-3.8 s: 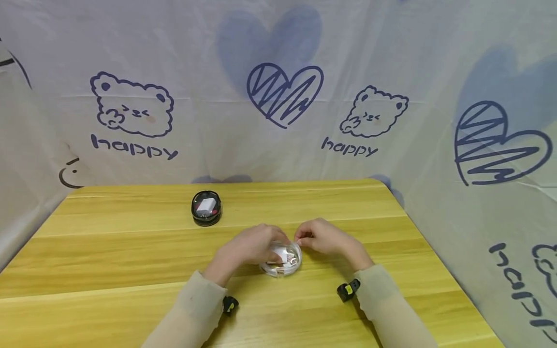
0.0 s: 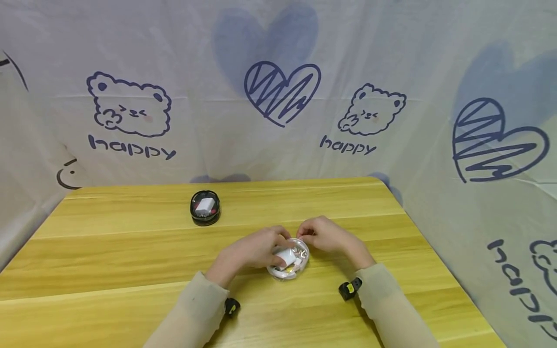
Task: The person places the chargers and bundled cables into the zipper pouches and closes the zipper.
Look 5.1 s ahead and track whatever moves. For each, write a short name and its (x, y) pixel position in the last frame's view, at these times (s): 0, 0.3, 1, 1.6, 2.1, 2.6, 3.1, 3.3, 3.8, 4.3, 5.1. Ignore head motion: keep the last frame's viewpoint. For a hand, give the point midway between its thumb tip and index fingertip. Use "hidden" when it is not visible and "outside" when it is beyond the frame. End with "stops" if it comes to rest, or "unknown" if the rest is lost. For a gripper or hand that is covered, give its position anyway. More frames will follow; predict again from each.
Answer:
left hand: (288, 252) (287, 252) (286, 254) (285, 240) (280, 245) (280, 245) (271, 242) (271, 242) (284, 241) (287, 258) (286, 258)

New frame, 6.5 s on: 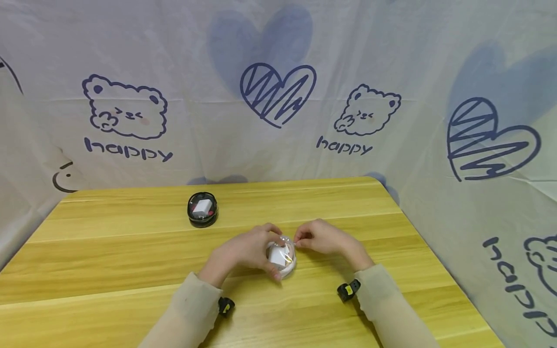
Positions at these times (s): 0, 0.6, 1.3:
white zipper pouch with clear top: (278, 257) (277, 255) (261, 230)
left hand: (281, 258) (277, 253) (259, 226)
right hand: (293, 241) (284, 246) (264, 228)

